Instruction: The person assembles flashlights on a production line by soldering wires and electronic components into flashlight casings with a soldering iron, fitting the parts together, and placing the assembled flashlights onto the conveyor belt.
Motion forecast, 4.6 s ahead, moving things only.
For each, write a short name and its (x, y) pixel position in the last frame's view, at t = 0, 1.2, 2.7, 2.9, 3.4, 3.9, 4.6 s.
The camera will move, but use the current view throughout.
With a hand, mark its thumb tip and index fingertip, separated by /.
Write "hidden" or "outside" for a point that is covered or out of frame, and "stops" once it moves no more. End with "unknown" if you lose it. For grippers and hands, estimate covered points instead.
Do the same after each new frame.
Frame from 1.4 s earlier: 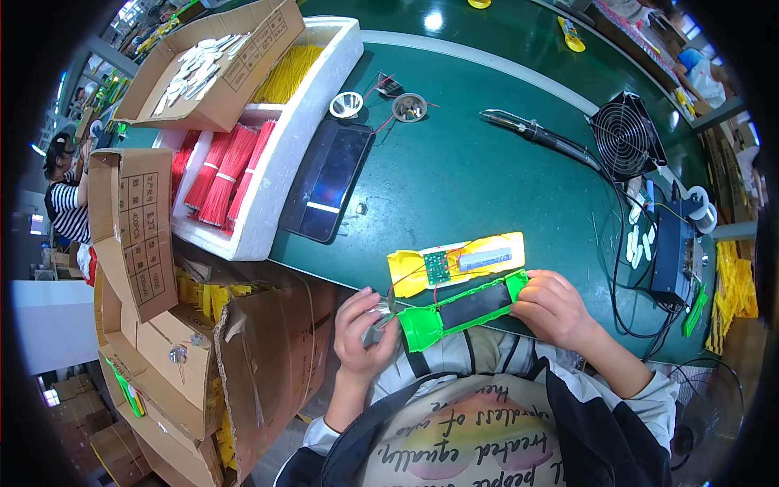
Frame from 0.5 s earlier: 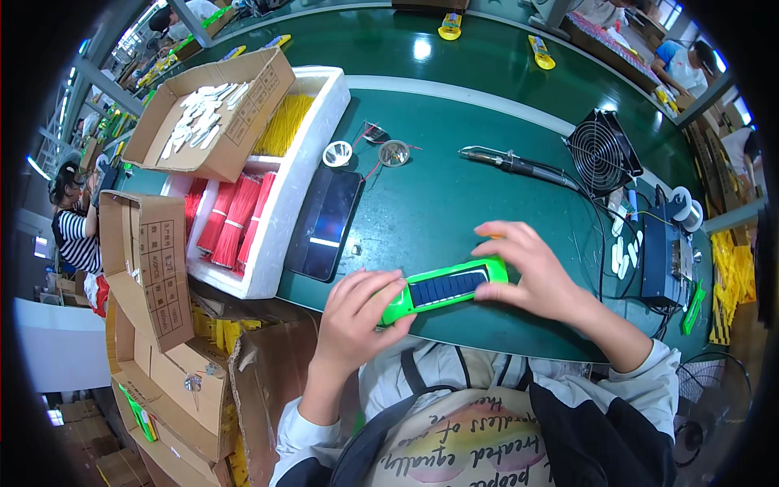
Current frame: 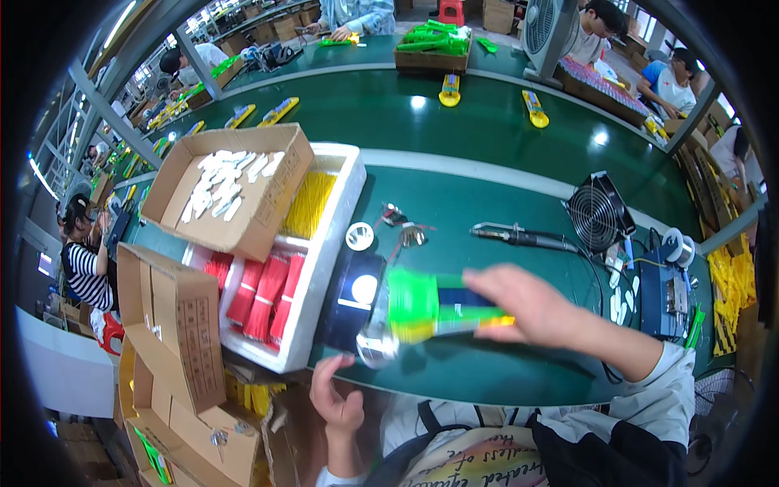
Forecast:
green flashlight cover with solar panel: (448, 300) (393, 120) stops
yellow flashlight casing with battery: (450, 325) (393, 137) stops
soldering iron: (523, 236) (523, 236) (515, 235) (537, 233) (584, 252) (596, 265) (603, 279)
silver reflector cup with wires: (413, 235) (413, 235) (413, 235) (413, 235) (413, 235) (412, 236) (435, 346)
left hand: (363, 386)/(342, 357) (458, 346)/(453, 346) (530, 242)/(529, 239) (550, 249)/(547, 249) (516, 297)/(521, 281) (392, 257)/(384, 258) (454, 338)/(453, 333)
right hand: (482, 332)/(467, 276) (450, 109)/(461, 101) (548, 319)/(548, 315) (588, 273)/(563, 270) (624, 266)/(590, 249) (632, 274)/(604, 262) (607, 280)/(606, 273)

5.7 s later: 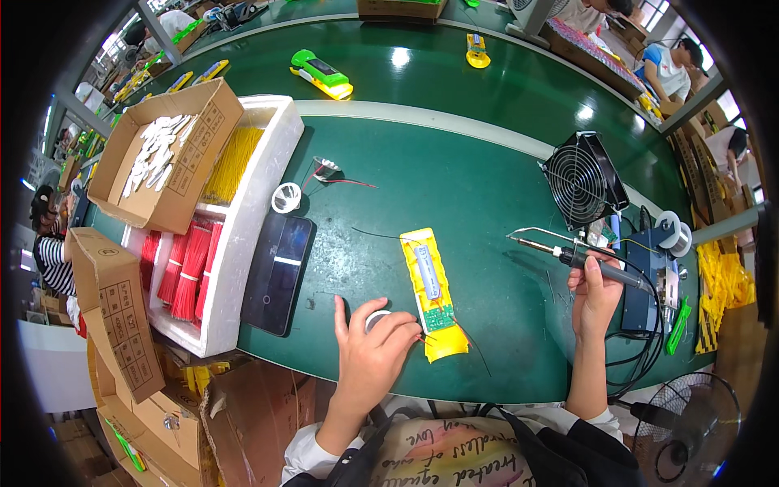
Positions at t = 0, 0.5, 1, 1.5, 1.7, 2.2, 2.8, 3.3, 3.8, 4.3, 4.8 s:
soldering iron: (578, 259) (577, 259) (565, 282) (511, 326) (504, 326) (505, 326) (504, 327) (552, 313) (560, 293) (557, 298) (512, 325)
silver reflector cup with wires: (379, 321) (417, 359) (383, 337) (381, 340) (381, 341) (382, 339) (382, 338) (380, 336) (378, 338) (382, 346) (386, 355)
left hand: (410, 335)/(413, 330) (438, 358)/(436, 351) (394, 337)/(391, 332) (407, 338)/(402, 339) (411, 340)/(404, 338) (414, 337)/(406, 339) (409, 336)/(407, 338) (407, 334)/(404, 333) (403, 347)/(400, 338) (412, 352)/(408, 346) (410, 341)/(408, 339)
right hand: (588, 257)/(590, 252) (592, 257)/(590, 250) (581, 282)/(588, 271) (526, 332)/(546, 319) (521, 333)/(542, 318) (517, 331)/(539, 315) (517, 336)/(540, 321) (570, 315)/(583, 307) (576, 292)/(589, 291) (572, 298)/(587, 292) (525, 328)/(547, 316)

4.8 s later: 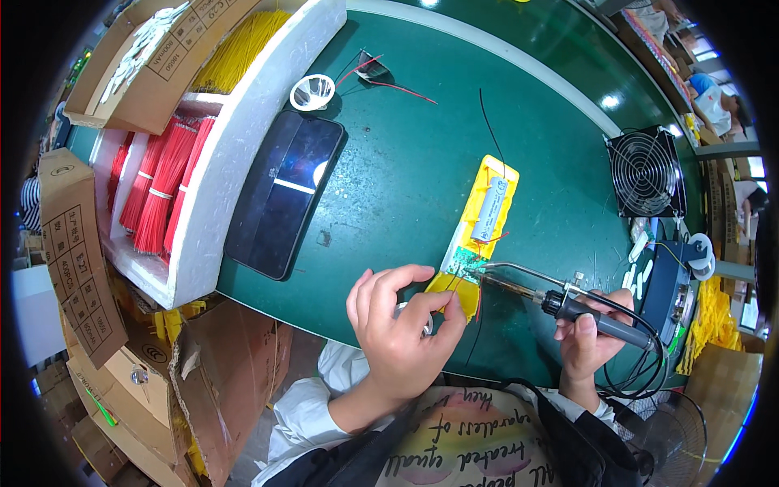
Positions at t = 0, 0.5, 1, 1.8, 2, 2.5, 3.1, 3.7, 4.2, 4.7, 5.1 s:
yellow flashlight casing with battery: (480, 234) (480, 234) (480, 234) (480, 234) (480, 225) outside outside stops
yellow flashlight casing with battery: outside outside outside outside outside outside outside (541, 120) (501, 224) stops
soldering iron: (564, 306) (559, 304) (560, 305) (608, 312) (629, 303) (618, 308) (599, 277) (644, 308) (632, 292) (629, 294) (613, 285)
silver reflector cup with wires: (411, 317) (407, 316) (405, 315) (418, 325) (418, 219) (410, 36) outside stops
silver reflector cup with wires: (313, 93) (313, 93) (313, 93) (313, 93) (313, 93) (313, 93) (313, 93) (313, 93) (340, 172) (375, 263) (400, 328)
left hand: (441, 302)/(442, 300) (444, 307)/(444, 302) (443, 306)/(443, 302) (445, 301)/(437, 289) (474, 275)/(448, 241) (448, 2)/outside outside (489, 184)/(477, 172) (347, 75)/(335, 65) (379, 194)/(374, 192) (431, 300)/(428, 298)
right hand: (582, 315)/(599, 305) (578, 313)/(595, 303) (581, 314)/(596, 303) (628, 325)/(633, 312) (643, 314)/(646, 307) (627, 316)/(627, 310) (627, 301)/(622, 296) (650, 305)/(646, 307) (641, 298)/(643, 293) (642, 300)/(645, 301) (622, 285)/(627, 288)

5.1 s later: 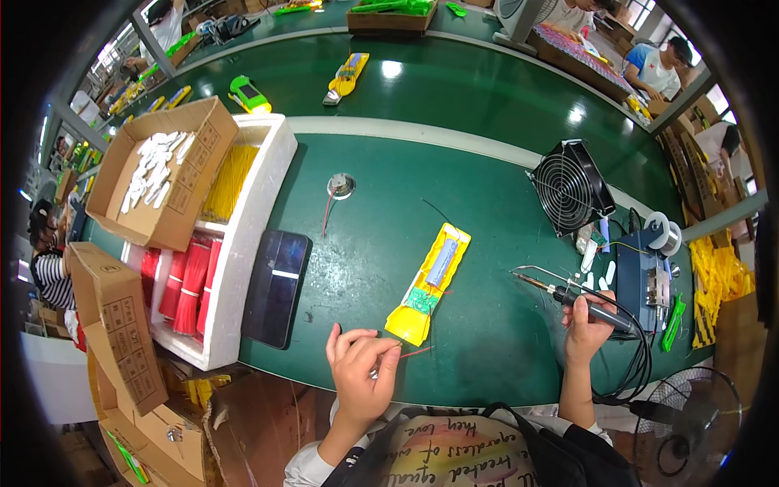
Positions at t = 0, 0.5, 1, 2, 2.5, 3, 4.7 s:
soldering iron: (571, 298) (570, 305) (544, 333) (504, 334) (503, 333) (506, 335) (560, 342)
silver reflector cup with wires: (374, 373) (386, 352) (390, 350) hidden hidden hidden hidden
left hand: (397, 349)/(396, 348) (405, 334)/(400, 332) (409, 330)/(405, 334) (415, 326)/(413, 329) (417, 324)/(414, 327) (416, 324)/(413, 326) (413, 342)/(411, 335)
right hand: (579, 296)/(586, 296) (582, 306)/(590, 305) (560, 339)/(569, 335) (515, 342)/(536, 336) (516, 341)/(534, 335) (517, 343)/(539, 339) (577, 345)/(581, 347)

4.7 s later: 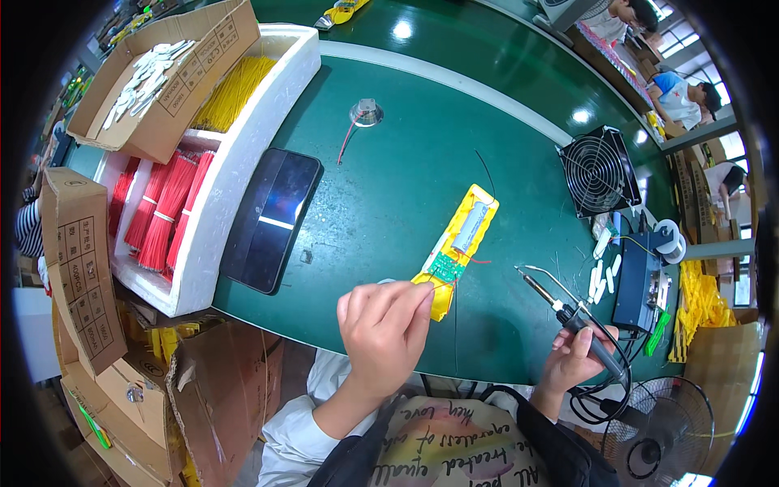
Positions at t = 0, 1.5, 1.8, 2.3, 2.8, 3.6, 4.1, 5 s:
yellow flashlight casing with battery: (458, 248) (458, 248) (458, 248) (458, 248) (458, 248) (434, 274) (440, 268) (439, 268)
soldering iron: (571, 319) (530, 313) (537, 316) (555, 320) (583, 316) (602, 290) (596, 291) (592, 291)
silver reflector cup with wires: hidden hidden hidden (397, 294) (373, 295) (334, 297) (331, 293) hidden
left hand: (424, 297)/(425, 288) (431, 297)/(430, 297) (430, 297)/(429, 296) (427, 293)/(425, 284) (451, 293)/(426, 262) (414, 315)/(398, 278) (418, 311)/(403, 274) (417, 308)/(403, 275)
right hand: (589, 325)/(590, 328) (548, 318)/(561, 315) (556, 318)/(567, 319) (573, 328)/(580, 326) (597, 325)/(603, 324) (618, 299)/(614, 298) (614, 297)/(611, 296) (608, 295)/(606, 291)

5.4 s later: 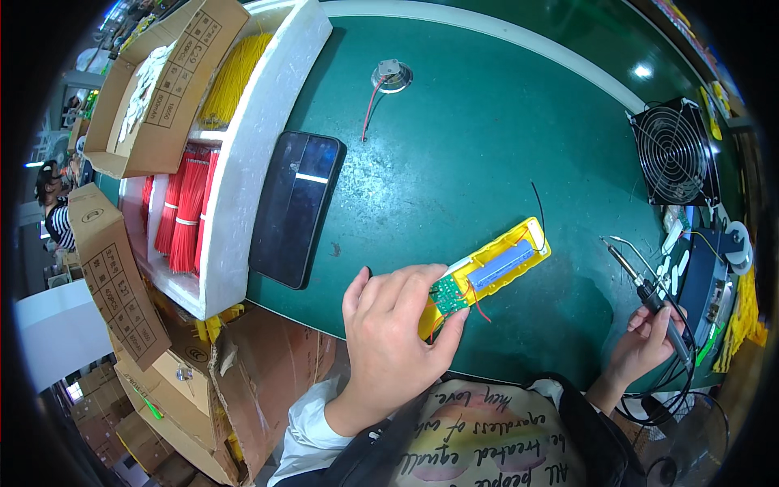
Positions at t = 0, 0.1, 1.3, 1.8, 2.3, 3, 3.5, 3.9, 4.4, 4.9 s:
yellow flashlight casing with battery: (482, 273) (484, 272) (485, 275) outside outside outside stops
soldering iron: (651, 300) (651, 298) (649, 302) (646, 306) hidden hidden hidden hidden (667, 275) (672, 287)
green and yellow flashlight with reflector: (152, 407) (152, 407) (152, 407) (152, 407) (152, 407) (152, 407) (136, 401) hidden (506, 280) (527, 285)
left hand: (457, 310)/(442, 274) (458, 310)/(443, 272) (452, 306)/(435, 261) (448, 15)/(405, 0) outside (163, 385)/(144, 380) (165, 395)/(148, 393) (121, 422)/(98, 417) (496, 291)/(517, 253) (452, 282)/(490, 293)
right hand: (668, 308)/(667, 301) (668, 309)/(666, 302) (661, 315)/(665, 309) (655, 310)/(655, 308) (641, 267)/(640, 271) unknown

